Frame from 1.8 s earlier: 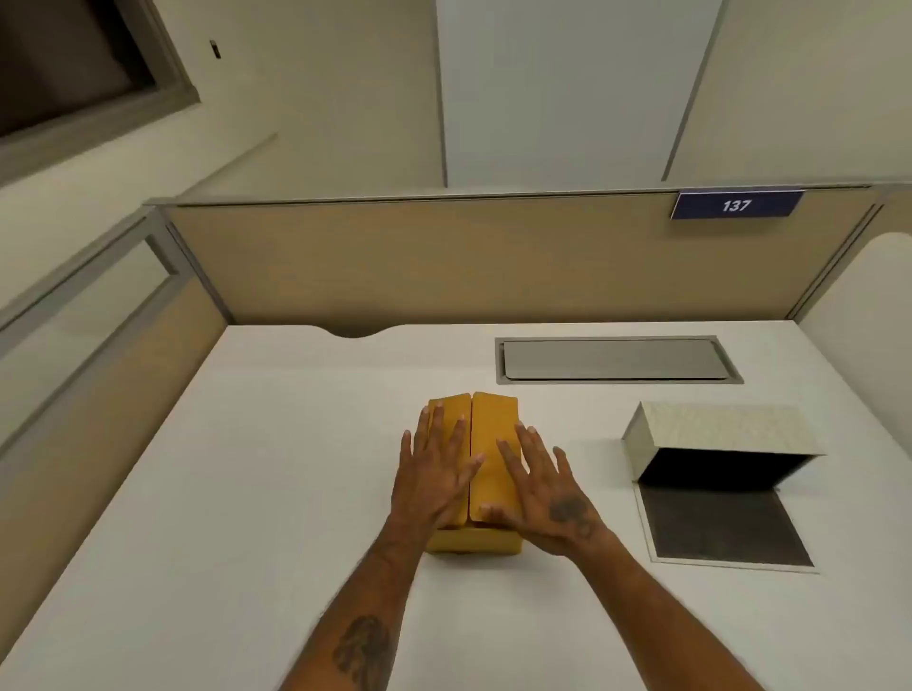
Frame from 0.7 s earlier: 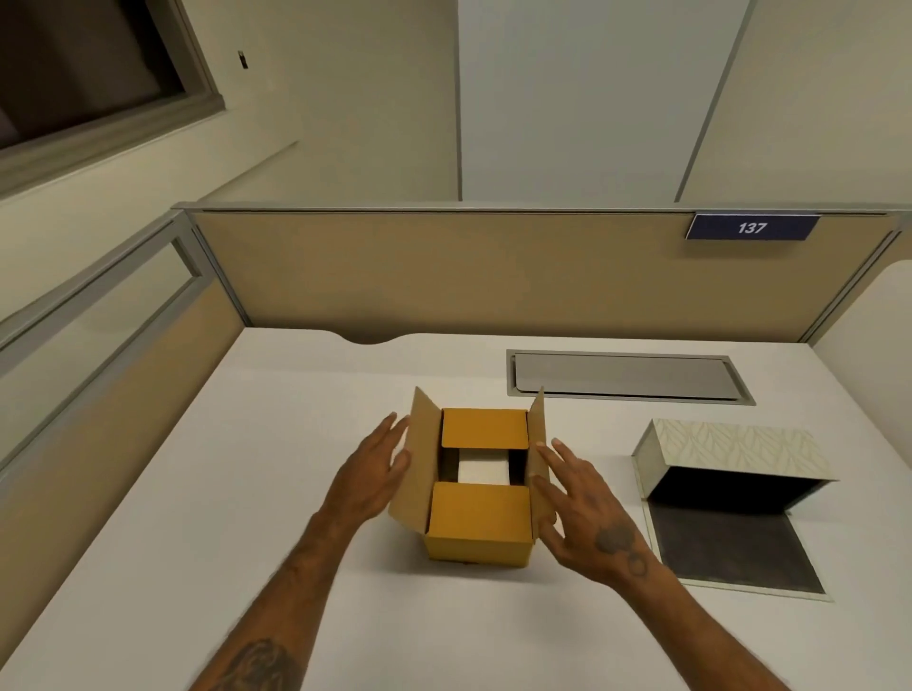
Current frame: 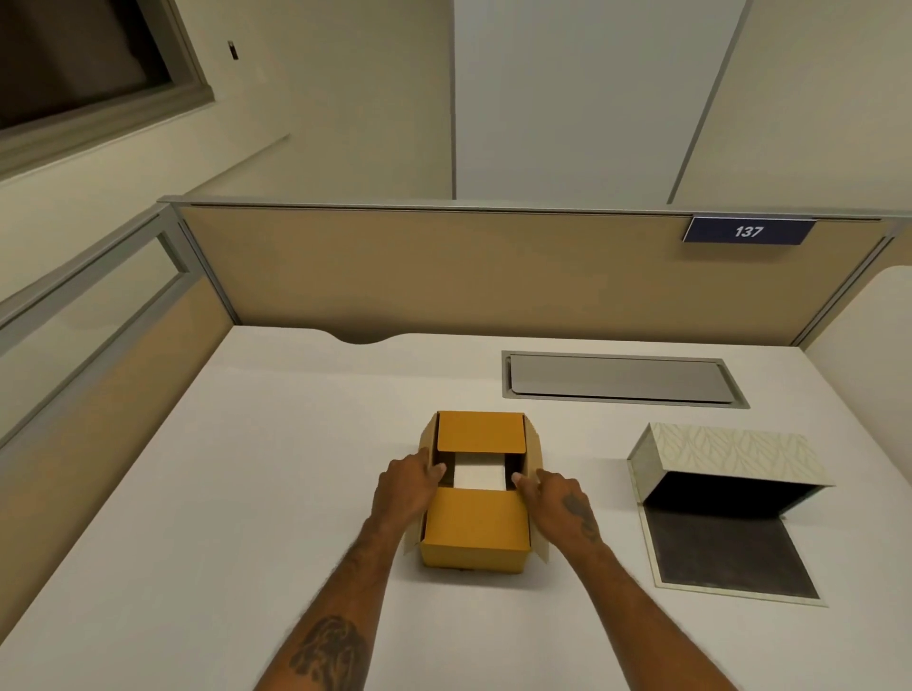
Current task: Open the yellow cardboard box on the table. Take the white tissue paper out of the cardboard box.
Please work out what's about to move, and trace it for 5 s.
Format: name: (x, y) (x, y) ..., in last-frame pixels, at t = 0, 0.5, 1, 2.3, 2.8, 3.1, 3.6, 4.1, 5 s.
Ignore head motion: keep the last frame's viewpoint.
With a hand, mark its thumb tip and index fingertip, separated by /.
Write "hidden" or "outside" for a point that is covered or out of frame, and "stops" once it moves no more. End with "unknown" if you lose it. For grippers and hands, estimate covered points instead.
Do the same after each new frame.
left hand: (441, 460)/(431, 463) (437, 461)/(439, 449) (460, 493)/(448, 473) (455, 559)/(450, 524) (466, 561)/(455, 528) (449, 475)/(429, 440) (438, 473)/(420, 434) stops
right hand: (517, 472)/(530, 498) (527, 472)/(522, 495) (508, 463)/(503, 413) (499, 421)/(497, 409) (501, 427)/(495, 409) (497, 426)/(508, 401) (476, 473)/(502, 474) (464, 471)/(481, 484) (461, 463)/(467, 473)

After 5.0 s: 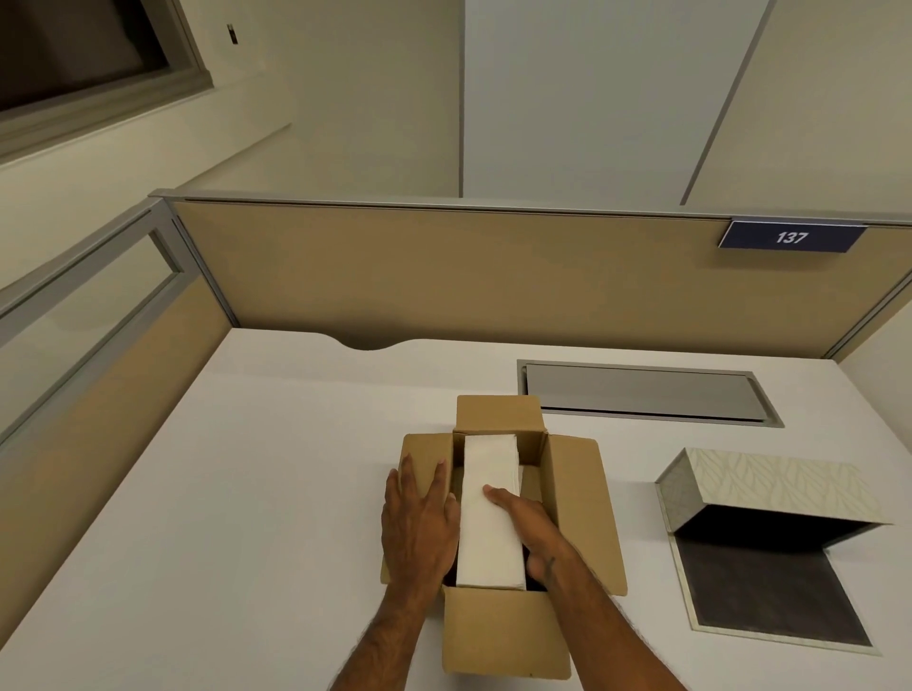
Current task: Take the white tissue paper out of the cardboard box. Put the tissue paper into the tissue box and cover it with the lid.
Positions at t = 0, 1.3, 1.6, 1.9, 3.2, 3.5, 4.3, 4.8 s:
stack of white tissue paper: (490, 509) (809, 555) outside outside outside outside outside outside
left hand: (453, 495)/(436, 457) (665, 522)/(611, 495) (849, 598)/(740, 537) outside/(820, 605) (775, 570)/(768, 584) (753, 555)/(734, 555) (721, 544)/(691, 525) (714, 542)/(688, 533)
right hand: (481, 491)/(486, 500) (689, 438)/(683, 444) (904, 501)/(843, 484) outside outside/(907, 604) (910, 577)/(868, 571) (878, 562)/(854, 554) (877, 565)/(851, 557)

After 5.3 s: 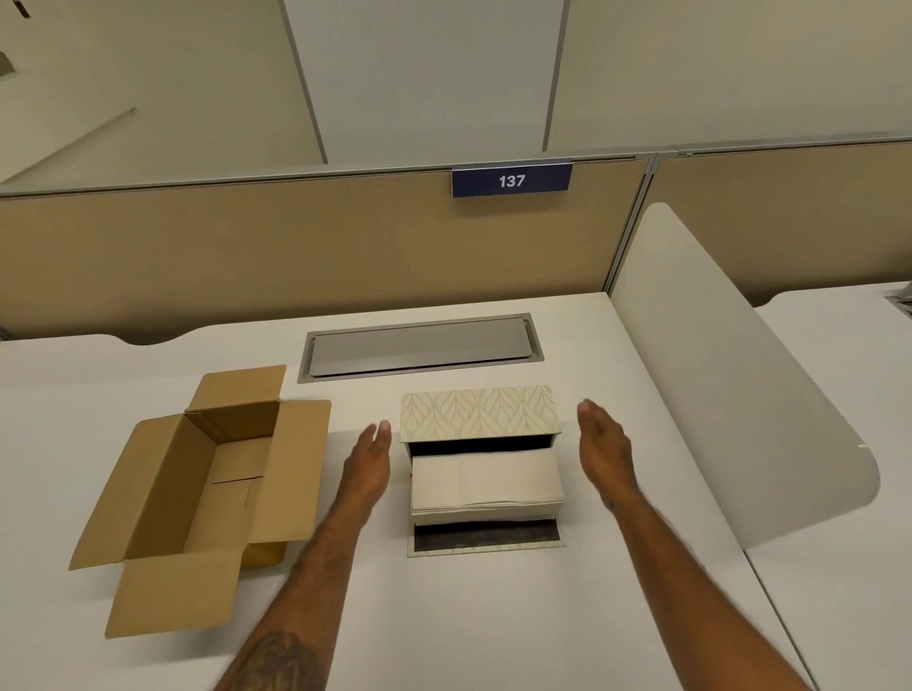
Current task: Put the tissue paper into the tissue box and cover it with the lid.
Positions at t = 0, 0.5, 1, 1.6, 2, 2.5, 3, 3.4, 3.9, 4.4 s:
patterned tissue box with hinged lid: (479, 429) (480, 436) (482, 455) (480, 456) (480, 462) (482, 465) (483, 475) (483, 489) (485, 496) (485, 498)
left hand: (384, 423)/(376, 423) (415, 432)/(395, 396) (414, 457)/(414, 417) (411, 455)/(417, 419) (409, 466)/(418, 431) (410, 471)/(419, 435) (417, 494)/(422, 445) (416, 533)/(412, 469) (416, 550)/(404, 487) (430, 558)/(404, 491)
right hand: (584, 407)/(586, 403) (550, 426)/(560, 395) (551, 456)/(560, 403) (532, 519)/(561, 413) (537, 515)/(549, 407) (539, 504)/(546, 416) (545, 513)/(547, 442) (547, 552)/(543, 481) (555, 573)/(546, 503) (532, 562)/(551, 504)

